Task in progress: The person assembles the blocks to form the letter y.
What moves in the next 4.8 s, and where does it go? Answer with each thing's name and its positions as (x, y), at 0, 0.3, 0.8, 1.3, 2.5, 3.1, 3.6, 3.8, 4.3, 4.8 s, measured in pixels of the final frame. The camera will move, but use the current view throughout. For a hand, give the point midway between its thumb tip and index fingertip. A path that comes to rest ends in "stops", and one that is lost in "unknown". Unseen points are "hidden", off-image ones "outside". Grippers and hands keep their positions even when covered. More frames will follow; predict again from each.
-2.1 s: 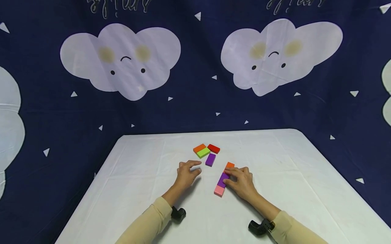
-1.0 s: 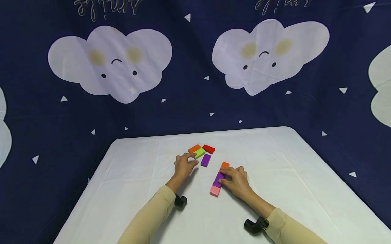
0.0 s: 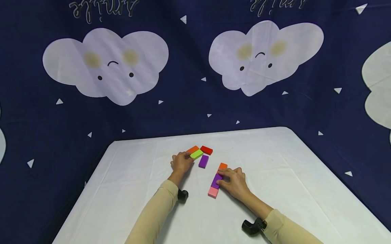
lime green block: (196, 155) (197, 154) (197, 155) (196, 155) (190, 157) (190, 164) (192, 171) (193, 174) (197, 182) (199, 185)
left hand: (193, 157) (194, 156) (194, 157) (194, 158) (187, 159) (186, 165) (188, 172) (189, 174) (192, 180) (194, 184)

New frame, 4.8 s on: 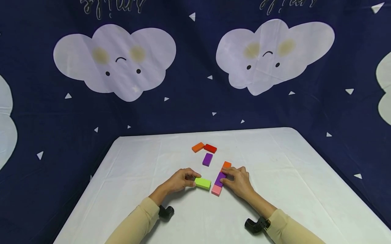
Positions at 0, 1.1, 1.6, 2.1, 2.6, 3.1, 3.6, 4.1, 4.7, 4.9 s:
left hand: (199, 182) (201, 183) (202, 183) (202, 183) (201, 182) (200, 182) (200, 182) (201, 183) (200, 176) (199, 170)

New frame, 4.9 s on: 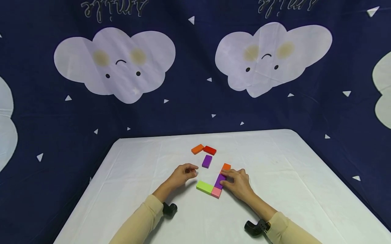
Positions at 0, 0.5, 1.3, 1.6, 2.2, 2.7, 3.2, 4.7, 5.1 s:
orange block: (197, 149) (197, 149) (197, 149) (199, 148) (198, 148) (196, 149) (188, 150) (190, 176) (189, 178)
left hand: (198, 172) (195, 158) (195, 150) (196, 150) (196, 150) (194, 150) (186, 151) (187, 174) (186, 176)

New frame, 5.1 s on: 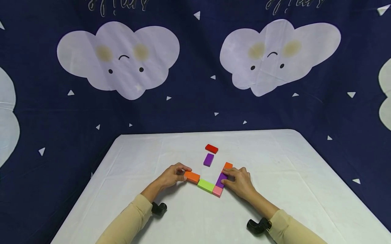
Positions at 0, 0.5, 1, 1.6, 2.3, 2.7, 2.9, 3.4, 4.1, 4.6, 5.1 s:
left hand: (189, 175) (189, 176) (190, 177) (190, 175) (191, 177) (192, 174) (195, 169) (205, 159) (210, 158) stops

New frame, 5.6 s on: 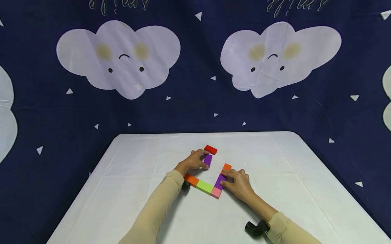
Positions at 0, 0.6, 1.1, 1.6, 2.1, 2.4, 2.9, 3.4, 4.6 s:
purple block: (208, 161) (206, 159) (204, 165) (205, 180) (206, 198) (208, 206) stops
left hand: (209, 161) (208, 159) (206, 165) (207, 180) (208, 198) (210, 206) (212, 211) (212, 210) (210, 208)

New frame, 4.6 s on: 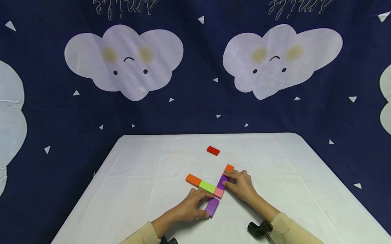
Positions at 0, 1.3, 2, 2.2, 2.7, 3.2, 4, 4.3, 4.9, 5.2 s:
left hand: (212, 207) (213, 205) (213, 205) (213, 205) (212, 192) (217, 169) (213, 151) (212, 149) stops

